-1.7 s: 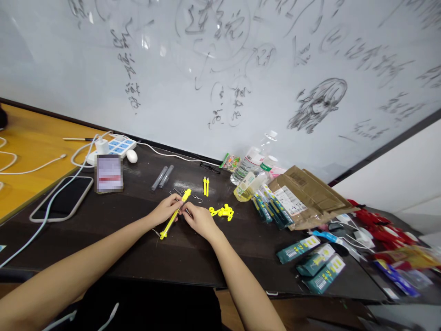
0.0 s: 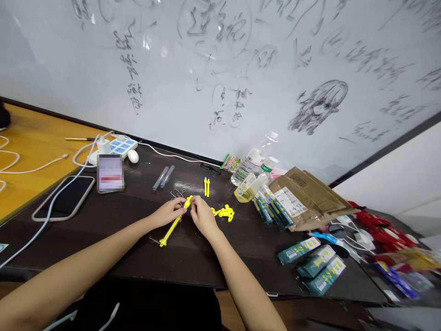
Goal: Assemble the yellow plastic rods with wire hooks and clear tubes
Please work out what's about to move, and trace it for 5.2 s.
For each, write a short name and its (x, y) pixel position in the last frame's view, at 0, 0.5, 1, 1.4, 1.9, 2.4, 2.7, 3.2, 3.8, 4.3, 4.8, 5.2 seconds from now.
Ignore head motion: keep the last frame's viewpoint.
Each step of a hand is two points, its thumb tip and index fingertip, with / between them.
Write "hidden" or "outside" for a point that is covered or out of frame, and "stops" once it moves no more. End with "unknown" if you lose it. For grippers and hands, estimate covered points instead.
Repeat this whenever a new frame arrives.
left hand: (187, 210)/(189, 205) (186, 212)/(190, 208) (185, 209)/(187, 211) (188, 209)/(185, 213) (188, 208)/(185, 213) (190, 209)/(187, 212) (190, 206)/(190, 210) (186, 199)/(188, 206) (188, 207)/(184, 211) (189, 209)/(184, 211) (184, 212)/(181, 213) (183, 215)/(180, 216)
right hand: (195, 206)/(189, 203) (194, 204)/(191, 205) (195, 206)/(193, 204) (193, 206)/(190, 206) (192, 207)/(189, 207) (194, 209)/(188, 204) (193, 206)/(192, 194) (189, 207)/(190, 203) (192, 201)/(192, 210) (188, 212)/(188, 217) (193, 205)/(192, 209) (191, 205)/(191, 209)

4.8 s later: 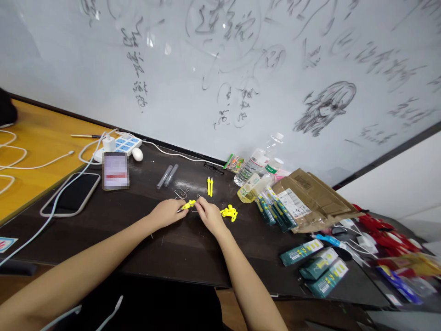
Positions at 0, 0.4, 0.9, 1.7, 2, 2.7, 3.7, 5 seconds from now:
yellow spring scale with clear tube and wire hook: (181, 211) (181, 212) (179, 214) (173, 219) (175, 220) (174, 220) (172, 219) (181, 226)
left hand: (188, 210)/(185, 212) (188, 214)/(184, 215) (191, 207)/(182, 215) (192, 200)/(189, 209) (191, 199)/(192, 211) (190, 199)/(191, 212) (191, 202)/(191, 214) (198, 212)/(198, 221)
right hand: (197, 204)/(196, 208) (195, 204)/(195, 208) (192, 206)/(192, 210) (193, 203)/(199, 189) (195, 203)/(199, 187) (195, 203)/(198, 186) (196, 204)/(197, 187) (204, 196)/(200, 207)

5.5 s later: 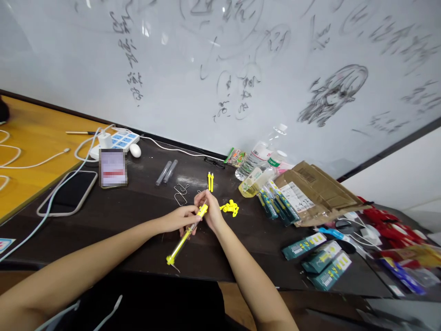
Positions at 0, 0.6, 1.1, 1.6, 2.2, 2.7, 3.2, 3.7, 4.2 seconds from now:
yellow spring scale with clear tube and wire hook: (187, 234) (181, 224) (188, 217) (204, 203) (211, 198) (214, 198) (214, 199) (198, 199) (189, 212)
left hand: (203, 218)/(200, 221) (198, 211)/(195, 212) (197, 207)/(191, 205) (201, 212)/(200, 214) (196, 221)/(203, 203) (196, 220)/(202, 200) (195, 223)/(202, 201) (197, 209)/(197, 209) (193, 213)/(188, 214)
right hand: (206, 191)/(199, 203) (202, 193)/(202, 198) (198, 195)/(197, 198) (216, 185)/(210, 186) (226, 184)/(219, 183) (232, 182)/(224, 181) (231, 182)/(224, 181) (211, 187)/(205, 189) (207, 190)/(194, 191)

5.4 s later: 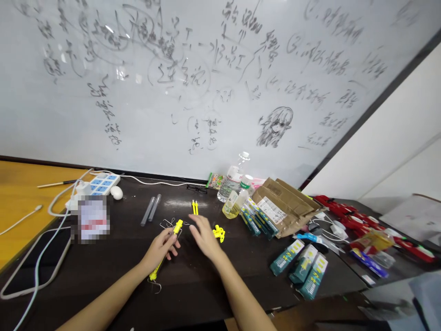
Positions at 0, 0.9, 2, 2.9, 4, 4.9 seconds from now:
yellow spring scale with clear tube and wire hook: (167, 249) (166, 247) (164, 244) (178, 226) hidden (177, 246)
long green and white carton: (287, 257) (288, 251) (205, 257) (210, 256) (209, 262) (213, 263)
left hand: (177, 235)/(178, 231) (174, 233)/(177, 231) (178, 235)/(176, 227) (171, 232)/(176, 225) (170, 258)/(179, 246) (179, 247)/(173, 248)
right hand: (195, 226)/(191, 217) (278, 252)/(279, 247) (188, 257)/(183, 237) (186, 244)/(186, 228) (181, 264)/(180, 249) (186, 257)/(186, 246)

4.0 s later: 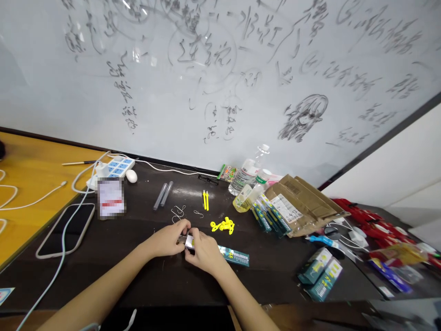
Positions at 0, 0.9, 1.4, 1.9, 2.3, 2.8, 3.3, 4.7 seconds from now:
yellow spring scale with clear tube and wire hook: hidden (188, 233) (195, 227) (192, 229) hidden hidden hidden hidden
long green and white carton: (218, 252) (224, 255) (225, 251) (224, 254) (218, 253) (222, 251) (216, 252) (203, 233)
left hand: (180, 243)/(189, 233) (190, 234)/(184, 234) (190, 230)/(186, 231) (188, 223)/(188, 221) (188, 222)/(184, 221) (189, 228)/(190, 223) (189, 229)/(193, 230) (198, 211)/(204, 194)
right hand: (190, 249)/(190, 236) (195, 244)/(196, 234) (199, 234)/(201, 225) (196, 238)/(197, 228) (192, 238)/(193, 228) (199, 233)/(202, 222) (191, 238)/(191, 228) (206, 208)/(207, 202)

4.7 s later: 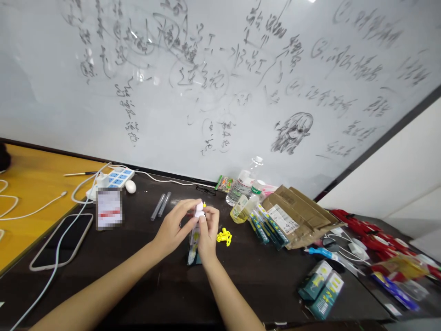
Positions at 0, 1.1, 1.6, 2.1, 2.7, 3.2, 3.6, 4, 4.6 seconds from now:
long green and white carton: (196, 235) (183, 241) (177, 241) (171, 227) (174, 226) (177, 226) (176, 231) (177, 235) (178, 234)
left hand: (194, 220)/(199, 203) (170, 221)/(179, 205) (157, 219)/(164, 209) (144, 212)/(146, 217) (149, 214)/(150, 227) (154, 217)/(150, 232) (153, 218)/(146, 236) (153, 219)/(147, 236) (157, 221)/(151, 235)
right hand: (202, 217)/(203, 211) (173, 237)/(176, 225) (165, 240)/(168, 224) (201, 226)/(194, 224) (205, 223)/(205, 215) (213, 219)/(207, 212) (215, 219)/(211, 222) (216, 222)/(211, 233) (208, 221)/(214, 231)

